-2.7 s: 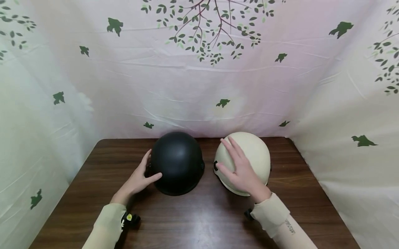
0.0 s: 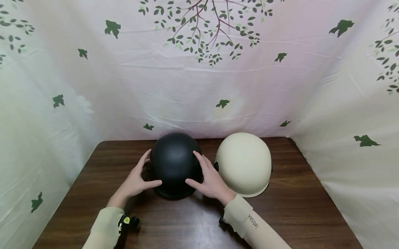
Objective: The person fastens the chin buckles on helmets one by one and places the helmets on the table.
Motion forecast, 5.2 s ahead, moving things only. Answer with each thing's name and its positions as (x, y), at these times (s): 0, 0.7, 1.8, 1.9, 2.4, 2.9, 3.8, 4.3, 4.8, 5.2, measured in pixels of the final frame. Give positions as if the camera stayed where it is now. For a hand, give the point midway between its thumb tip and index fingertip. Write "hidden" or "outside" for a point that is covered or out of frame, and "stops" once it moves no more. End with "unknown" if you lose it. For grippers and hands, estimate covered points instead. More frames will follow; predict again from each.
left hand: (157, 165) (155, 163) (151, 158) (152, 157) (154, 155) (155, 152) (159, 150) (170, 150) (174, 152) (174, 153)

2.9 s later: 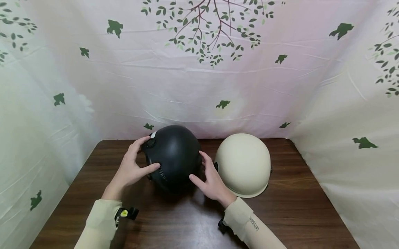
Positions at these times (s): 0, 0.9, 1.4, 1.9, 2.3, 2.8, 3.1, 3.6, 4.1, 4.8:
left hand: (155, 151) (160, 149) (170, 150) (175, 152) (174, 152) (163, 153) (158, 155) (152, 159) (152, 163) (152, 162)
right hand: (197, 164) (192, 161) (193, 162) (195, 162) (196, 160) (199, 158) (200, 158) (203, 158) (205, 157) (208, 158)

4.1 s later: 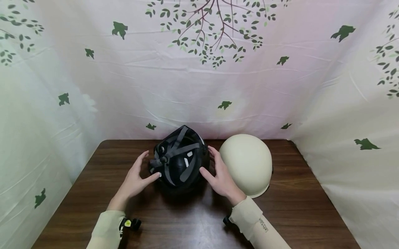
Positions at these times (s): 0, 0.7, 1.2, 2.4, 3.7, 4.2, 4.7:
left hand: (154, 162) (155, 162) (155, 161) (147, 164) (148, 163) (146, 161) (150, 154)
right hand: (207, 157) (210, 158) (211, 157) (188, 152) (164, 157) (170, 151) (177, 153)

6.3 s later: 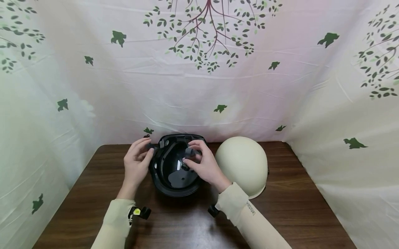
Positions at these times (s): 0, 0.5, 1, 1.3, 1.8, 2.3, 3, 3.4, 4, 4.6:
left hand: (153, 146) (158, 145) (159, 143) (161, 145) (167, 150) (170, 151) (174, 154) (175, 159) (177, 155) (180, 158)

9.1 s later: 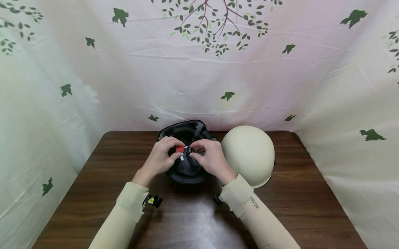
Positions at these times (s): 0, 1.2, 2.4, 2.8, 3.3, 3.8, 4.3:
left hand: (185, 151) (188, 152) (183, 154) (174, 155) (165, 156) (161, 155) (161, 154)
right hand: (192, 151) (191, 153) (199, 150) (207, 148) (209, 149) (213, 150) (213, 151)

